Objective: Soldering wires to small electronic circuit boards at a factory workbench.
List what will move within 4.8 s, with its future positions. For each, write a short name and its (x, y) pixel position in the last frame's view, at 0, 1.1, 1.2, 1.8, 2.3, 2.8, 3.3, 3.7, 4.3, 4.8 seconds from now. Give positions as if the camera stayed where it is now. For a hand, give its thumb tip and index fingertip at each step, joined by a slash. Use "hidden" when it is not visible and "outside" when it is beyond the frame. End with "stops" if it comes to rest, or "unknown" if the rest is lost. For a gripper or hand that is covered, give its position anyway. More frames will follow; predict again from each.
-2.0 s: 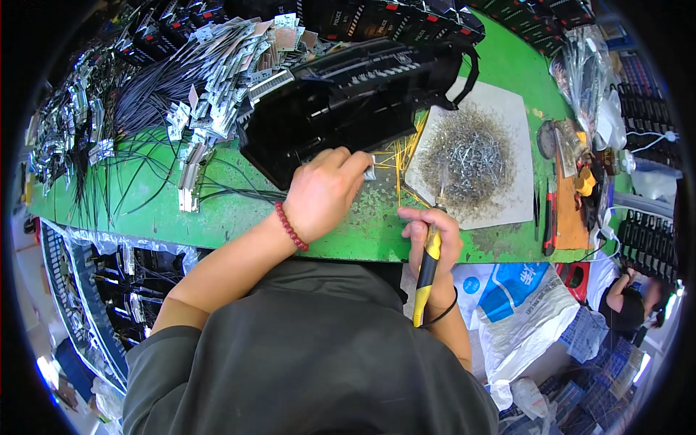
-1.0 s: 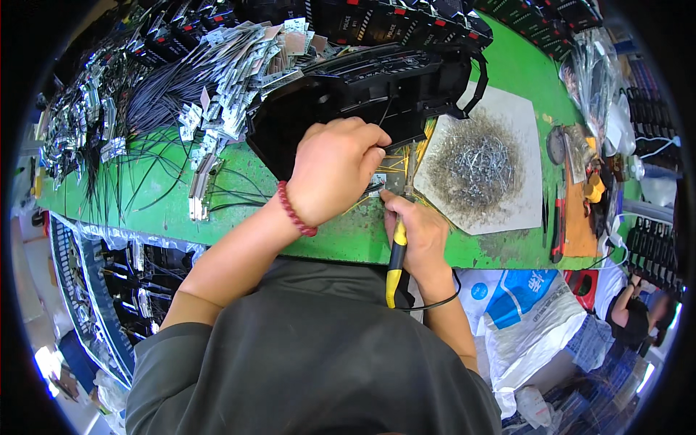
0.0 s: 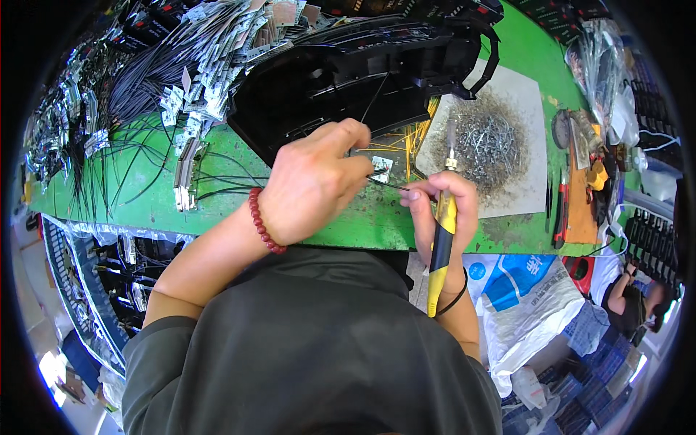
yellow and black soldering iron: (446, 215) (448, 215) (450, 216) (444, 218) (501, 224) (511, 212) (505, 229) (504, 214) (482, 233) (458, 236)
left hand: (358, 183)/(368, 168) (385, 197)/(376, 196) (386, 200)/(378, 199) (382, 202)/(380, 197) (374, 187)/(374, 182) (371, 180)/(370, 174) stops
right hand: (411, 192)/(432, 178) (401, 206)/(442, 176) (401, 207)/(444, 178) (400, 203)/(436, 183) (493, 211)/(494, 175) (495, 194)/(504, 184) (492, 209)/(502, 202) (489, 189)/(497, 183) (478, 220)/(477, 211) (443, 224)/(451, 218)

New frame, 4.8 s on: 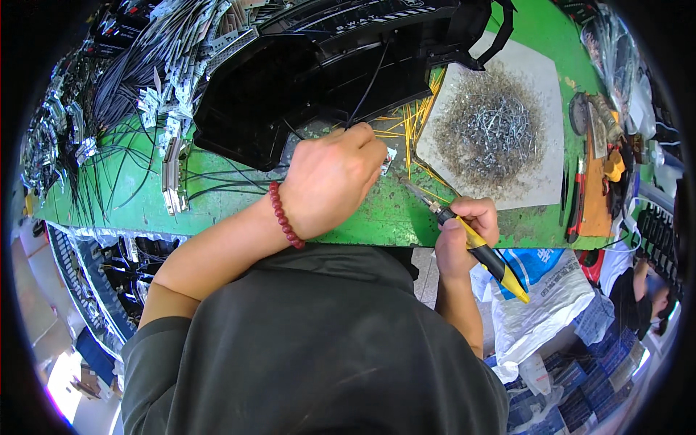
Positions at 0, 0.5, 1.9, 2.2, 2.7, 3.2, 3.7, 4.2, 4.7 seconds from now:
yellow and black soldering iron: (464, 233) (462, 232) (470, 234) (463, 229) (430, 209) (542, 227) (543, 252) (433, 239) (487, 220)
black plastic toy car body: (337, 73) (337, 73) (337, 73) (337, 73) (337, 73) (391, 101) (388, 136) (382, 100) (120, 230)
small square circuit board with wires: (387, 160) (387, 160) (387, 160) (387, 160) (391, 175) (490, 152) (518, 191) (395, 208) (268, 229)
curved silver LED strip with black wires: (173, 177) (173, 177) (173, 177) (173, 177) (173, 177) (214, 184) (452, 5) (435, 9) hidden
left hand: (371, 168)/(370, 160) (373, 165)/(371, 160) (374, 164)/(371, 160) (375, 165)/(371, 161) (364, 183)/(369, 154) (317, 192)/(350, 155) (447, 99)/(483, 103) (367, 104)/(338, 85) (101, 249)/(110, 236)
right hand: (448, 219)/(457, 211) (443, 214)/(454, 208) (453, 218)/(463, 206) (439, 211)/(450, 190) (393, 178)/(413, 181) (500, 166)/(558, 175) (531, 212)/(567, 221) (407, 204)/(414, 199) (437, 183)/(453, 140)

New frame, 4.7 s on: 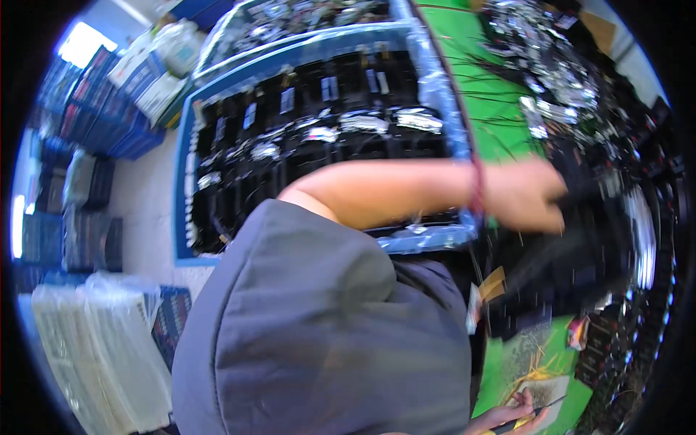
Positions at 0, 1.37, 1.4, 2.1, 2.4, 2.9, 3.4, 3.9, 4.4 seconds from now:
yellow and black soldering iron: (522, 421) (512, 391) (511, 390) (495, 405) (496, 406) (514, 405) (506, 386) (502, 422) outside
black plastic toy car body: (560, 261) (227, 206) (227, 206) hidden hidden hidden hidden hidden hidden
small square circuit board with wires: (475, 308) (290, 235) (290, 235) hidden hidden hidden hidden hidden hidden
curved silver LED strip with black wires: (642, 237) (225, 167) (225, 167) hidden hidden hidden hidden hidden hidden
small square circuit board with black lead: hidden hidden hidden (582, 247) (582, 241) (550, 329) (513, 363) (515, 358) (515, 358)
left hand: (552, 224)/(535, 205) (236, 202)/(227, 198) (236, 199)/(229, 195) (541, 245)/(546, 246) (579, 246)/(583, 243) (545, 325)/(557, 324) (519, 304)/(523, 304) (522, 354)/(527, 352) (531, 355)/(537, 354)
right hand: (535, 398)/(547, 395) (524, 373)/(535, 370) (523, 375)/(533, 372) (508, 386)/(518, 386) (505, 389)/(514, 389) (516, 381)/(532, 387) (508, 365)/(526, 367) (508, 411)/(514, 410) outside

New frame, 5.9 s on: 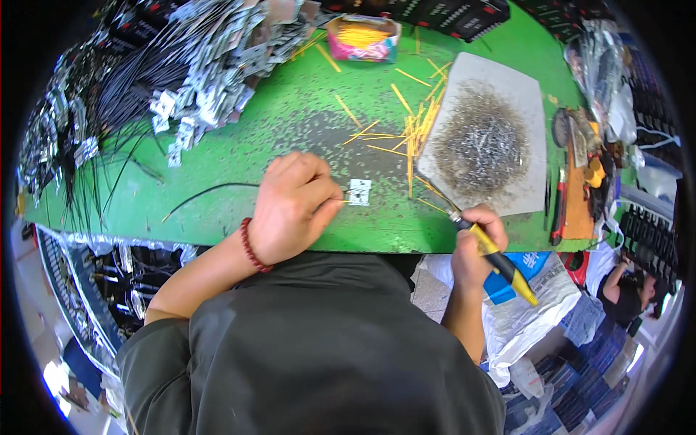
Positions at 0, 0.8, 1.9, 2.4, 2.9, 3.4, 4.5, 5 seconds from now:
yellow and black soldering iron: (482, 239) (429, 253) (447, 251) (449, 253) (433, 253) (428, 255) (430, 214) (427, 215)
short yellow wire: (343, 200) (345, 200) (329, 206) stops
short yellow wire: (361, 133) (361, 133) (378, 134) (349, 171) (344, 202) hidden (326, 205) (326, 205)
left hand: (332, 204)/(329, 199) (339, 200)/(336, 200) (361, 137)/(354, 133) (337, 182)/(336, 178) (338, 204)/(335, 202) unknown
right hand: (461, 231)/(467, 215) (402, 242)/(416, 229) (425, 242)/(441, 227) (427, 245)/(442, 229) (409, 243)/(421, 233) (403, 248)/(419, 231) (405, 187)/(410, 163) (408, 192)/(412, 168)

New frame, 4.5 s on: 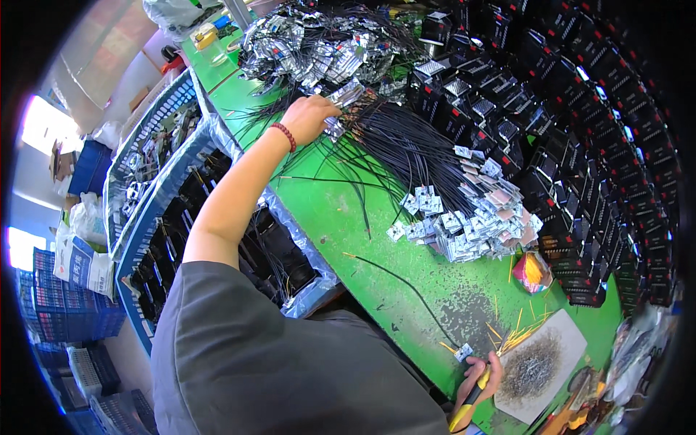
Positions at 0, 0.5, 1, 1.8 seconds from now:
yellow and black soldering iron: (478, 386) (479, 385) outside (504, 395)
curved silver LED strip with black wires: (333, 127) (279, 70) (569, 323) (542, 329)
left hand: (324, 123)/(335, 114) (279, 74)/(280, 66) (549, 303)/(575, 307) (522, 324)/(526, 315)
right hand: (479, 363)/(492, 351) (480, 367)/(493, 356) (541, 418)/(568, 417) (500, 362)/(519, 371)

